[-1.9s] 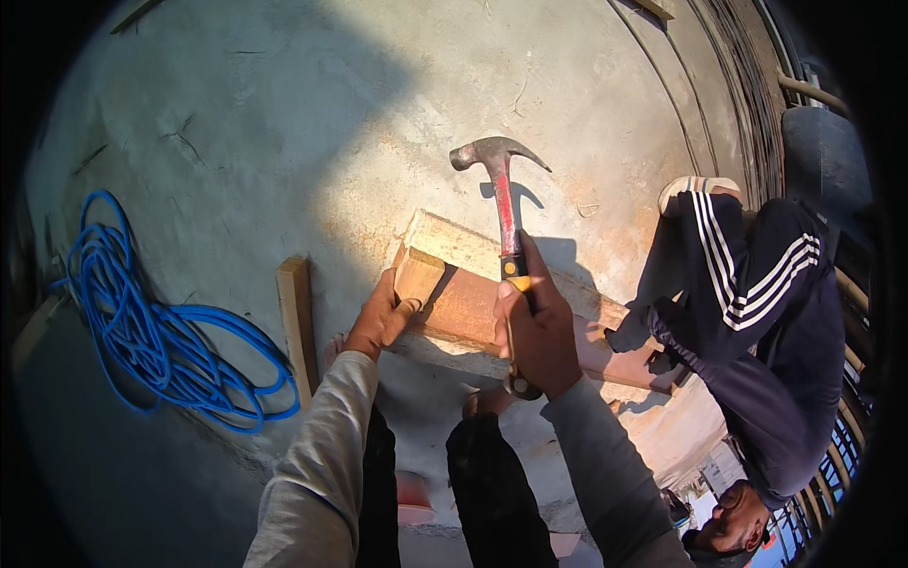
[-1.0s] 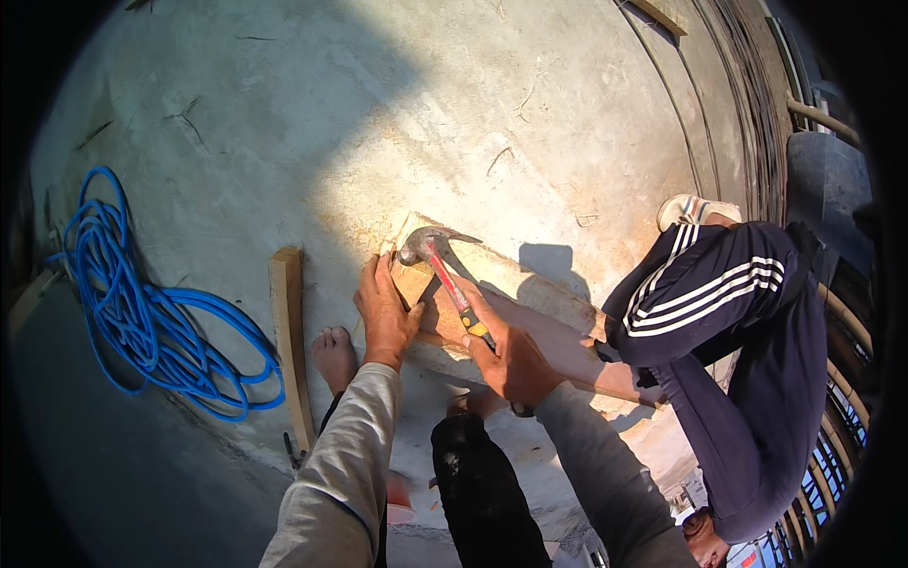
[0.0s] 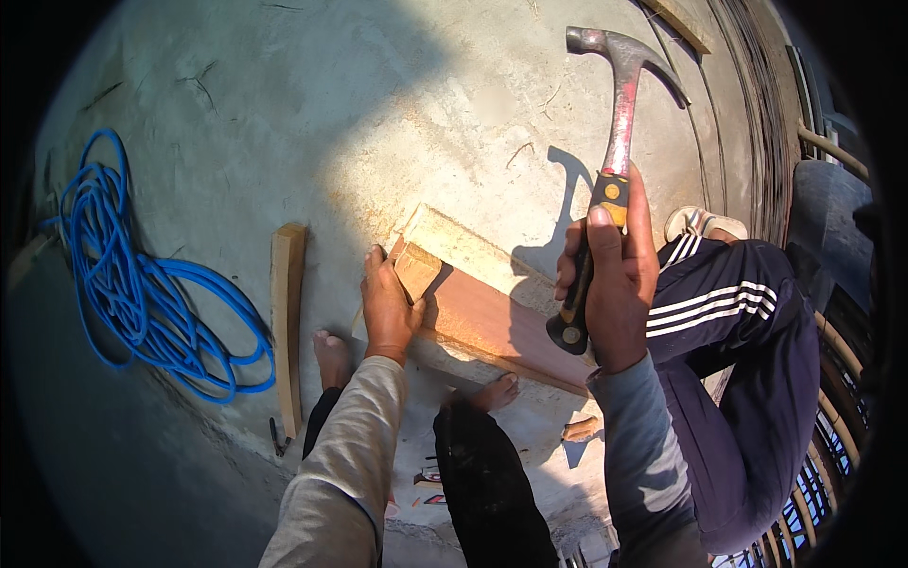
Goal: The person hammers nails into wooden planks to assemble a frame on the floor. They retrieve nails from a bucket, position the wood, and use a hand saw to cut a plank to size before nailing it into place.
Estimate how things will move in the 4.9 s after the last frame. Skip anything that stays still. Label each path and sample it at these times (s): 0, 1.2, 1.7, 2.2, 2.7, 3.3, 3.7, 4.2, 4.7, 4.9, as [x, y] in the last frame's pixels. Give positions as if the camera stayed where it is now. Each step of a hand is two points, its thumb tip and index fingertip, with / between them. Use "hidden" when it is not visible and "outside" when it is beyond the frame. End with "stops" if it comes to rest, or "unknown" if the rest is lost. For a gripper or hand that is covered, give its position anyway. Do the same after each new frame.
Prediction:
claw hammer with red shaft: [616, 168] [521, 242] [509, 370] [473, 304] [445, 315] [431, 349] [423, 369] [449, 377] [434, 361] [417, 359]
short wooden block: [416, 270] [417, 273] [418, 271] [410, 270] [399, 285] stops
left hand: [417, 298]/[387, 254] [419, 303]/[386, 262] [420, 296]/[383, 253] [418, 295]/[377, 245] [303, 359]/[277, 327] [348, 454]/[334, 417] [376, 435]/[366, 408] [355, 423]/[349, 398] stops
right hand: [586, 242]/[609, 199] [515, 335]/[538, 280] [508, 364]/[505, 336] [495, 345]/[494, 315] [473, 353]/[474, 327] [451, 382]/[458, 364] [435, 381]/[419, 387] [438, 381]/[424, 389] [432, 369]/[419, 376] [429, 370]/[414, 376]

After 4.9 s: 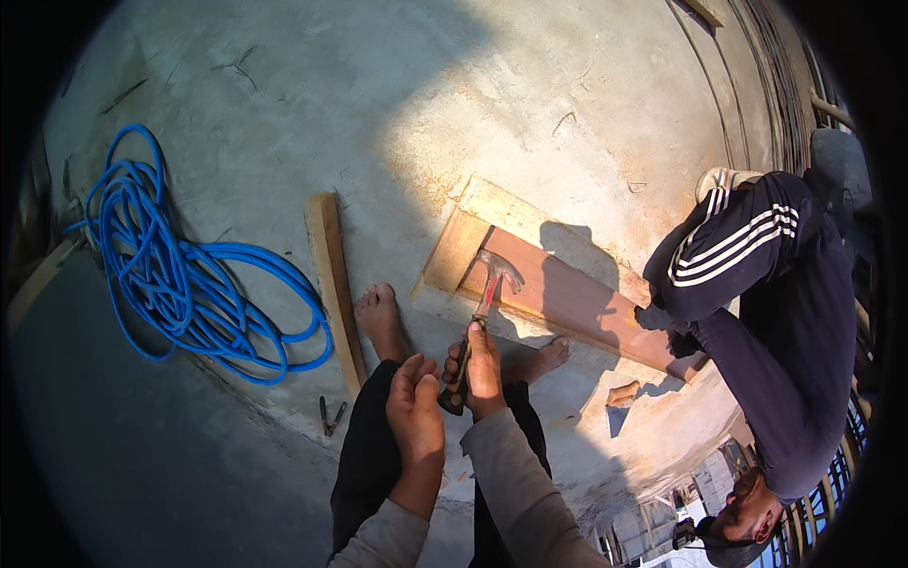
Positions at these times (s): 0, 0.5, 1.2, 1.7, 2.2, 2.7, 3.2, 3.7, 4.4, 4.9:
claw hammer with red shaft: [481, 315] [502, 333] [496, 331] [530, 302] [490, 302] [484, 325] [478, 327] [498, 324] [518, 251] [500, 396]
left hand: [429, 375]/[420, 355] [424, 365]/[416, 343] [429, 367]/[423, 347] [434, 368]/[426, 349] [435, 360]/[428, 343] [440, 362]/[431, 344] [445, 362]/[438, 344] [432, 356]/[427, 337] [417, 484]/[413, 464] [454, 490]/[453, 485]
right hand: [494, 325]/[478, 334] [489, 340]/[473, 352] [480, 359]/[482, 364] [512, 322]/[522, 308] [506, 336]/[512, 319] [486, 333]/[473, 342] [478, 333]/[466, 344] [487, 342]/[498, 332] [540, 276]/[546, 260] [513, 408]/[527, 411]

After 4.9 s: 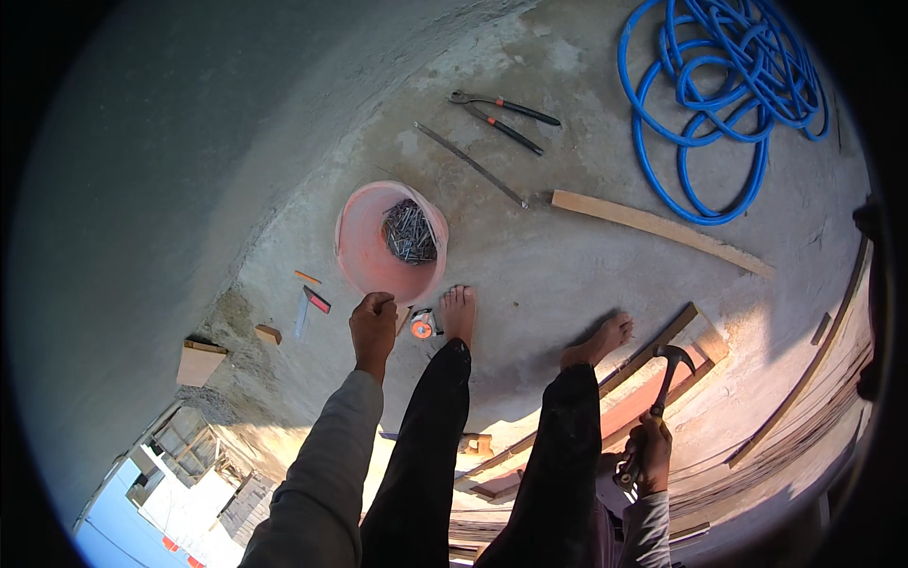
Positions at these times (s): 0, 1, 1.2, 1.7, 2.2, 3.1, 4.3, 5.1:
claw hammer with red shaft: [660, 403] [524, 406] [522, 403] [531, 394] [535, 386] [536, 382] [662, 474] [679, 456]
steel nail: hidden hidden hidden hidden hidden hidden [667, 476] [728, 416]
steel nail: hidden hidden hidden hidden hidden hidden [635, 464] [707, 389]
left hand: [389, 304]/[392, 299] [445, 226]/[443, 226] [450, 221]/[451, 231] [434, 246]/[437, 246] [429, 222]/[430, 217] [436, 225]/[436, 218] [633, 474]/[632, 480] [765, 359]/[757, 363]
right hand: [648, 414]/[643, 425] [506, 432]/[508, 436] [506, 428]/[505, 430] [513, 423]/[515, 428] [520, 414]/[518, 420] [521, 411]/[520, 420] [637, 496]/[635, 486] [677, 459]/[668, 456]

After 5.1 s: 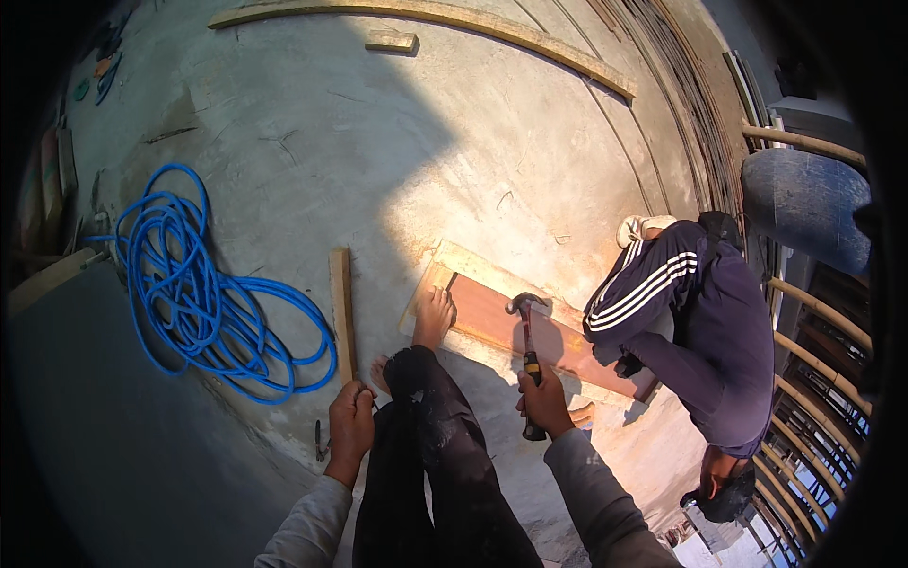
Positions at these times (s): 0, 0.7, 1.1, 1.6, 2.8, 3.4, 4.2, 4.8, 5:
claw hammer with red shaft: [529, 352] [516, 307] [525, 311] [512, 240] [522, 219] [505, 242] [556, 203] [498, 255] [565, 188]
steel nail: [456, 342] [461, 227] [458, 233] [462, 234] stops
steel nail: [449, 344] [448, 233] [444, 232] [446, 237] hidden [387, 290] [409, 361] [408, 345] [403, 343]
left hand: [365, 392]/[372, 398] [458, 233]/[456, 237] [454, 232]/[451, 240] [455, 237]/[453, 241] [453, 243]/[454, 243] [394, 286]/[399, 295] [409, 370]/[417, 376] [407, 356]/[418, 359] [404, 353]/[416, 356]
right hand: [520, 374]/[524, 371] [512, 326]/[512, 326] [525, 330]/[526, 323] [514, 263]/[519, 249] [523, 241]/[528, 228] [513, 250]/[518, 233] [515, 253]/[525, 240] [511, 249]/[518, 230] [538, 222]/[551, 212]

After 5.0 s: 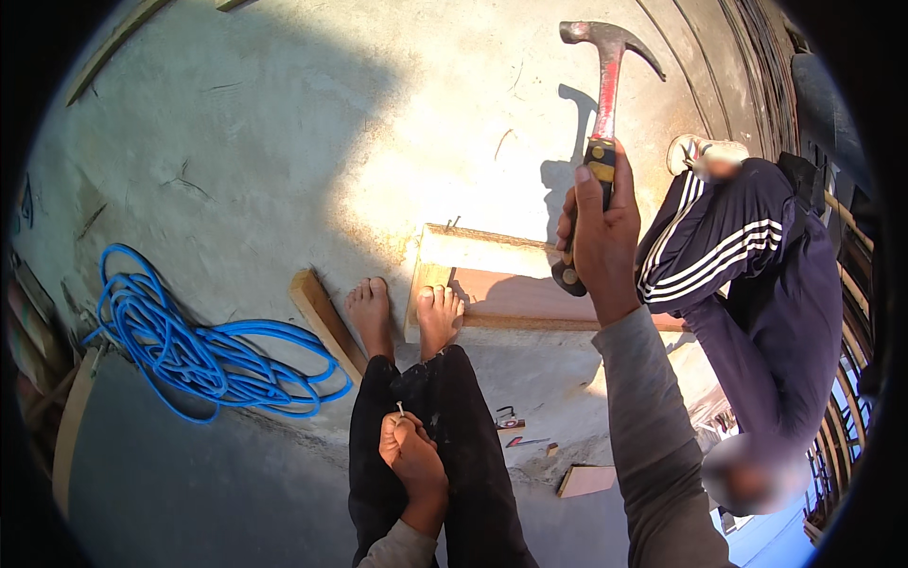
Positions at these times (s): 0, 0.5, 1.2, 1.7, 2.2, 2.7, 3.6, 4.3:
claw hammer with red shaft: [603, 135] [513, 233] [565, 191] [502, 247] [528, 193] [516, 155] [500, 100] [420, 262]
steel nail: [400, 410] [404, 411] [397, 410] [395, 414] [368, 432] [415, 479] [485, 551] hidden
left hand: [404, 420]/[418, 426] [405, 423]/[418, 429] [400, 424]/[414, 429] [396, 423]/[410, 428] [374, 437]/[389, 442] [417, 483]/[426, 481] [489, 554]/[493, 548] [561, 500]/[560, 498]
right hand: [564, 207]/[583, 173] [535, 236]/[545, 205] [554, 216]/[567, 186] [511, 268]/[517, 236] [522, 265]/[535, 232] [546, 206]/[534, 156] [560, 112]/[509, 81] [433, 251]/[411, 234]

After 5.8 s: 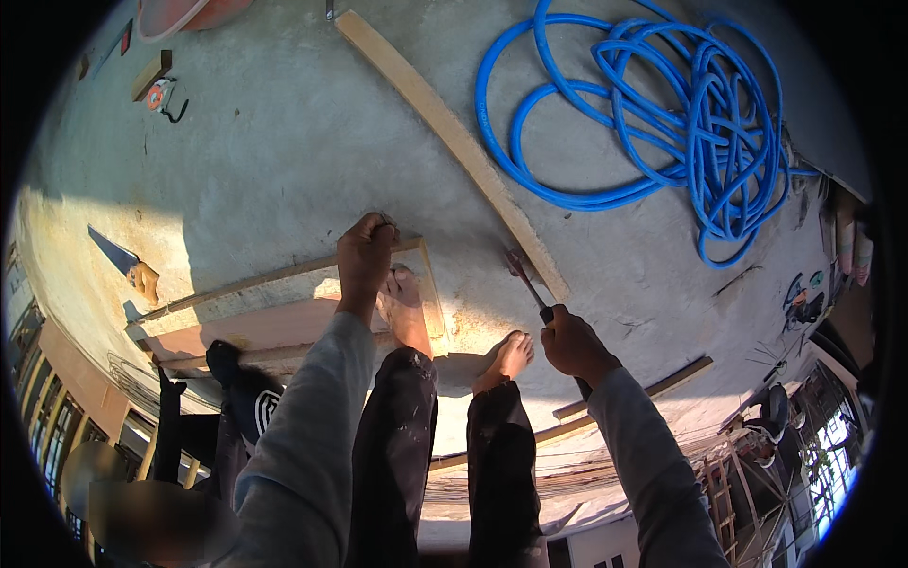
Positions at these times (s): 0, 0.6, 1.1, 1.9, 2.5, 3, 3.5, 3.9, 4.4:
claw hammer with red shaft: [542, 305] [504, 250] [445, 217] [441, 202] [443, 225] [431, 153] [455, 162] [438, 223] [448, 200]
left hand: [386, 230]/[393, 232] [392, 229]/[399, 230] [396, 229]/[403, 230] [402, 233]/[406, 236] [406, 233]/[409, 233] [363, 282]/[352, 257] [357, 284]/[346, 261] stops
right hand: [543, 328]/[554, 315] [511, 284]/[514, 246] [455, 241]/[452, 205] [446, 224]/[446, 188] [452, 234]/[450, 193] [443, 199]/[444, 163] [459, 210]/[466, 166] [450, 224]/[459, 179] [457, 234]/[456, 192]

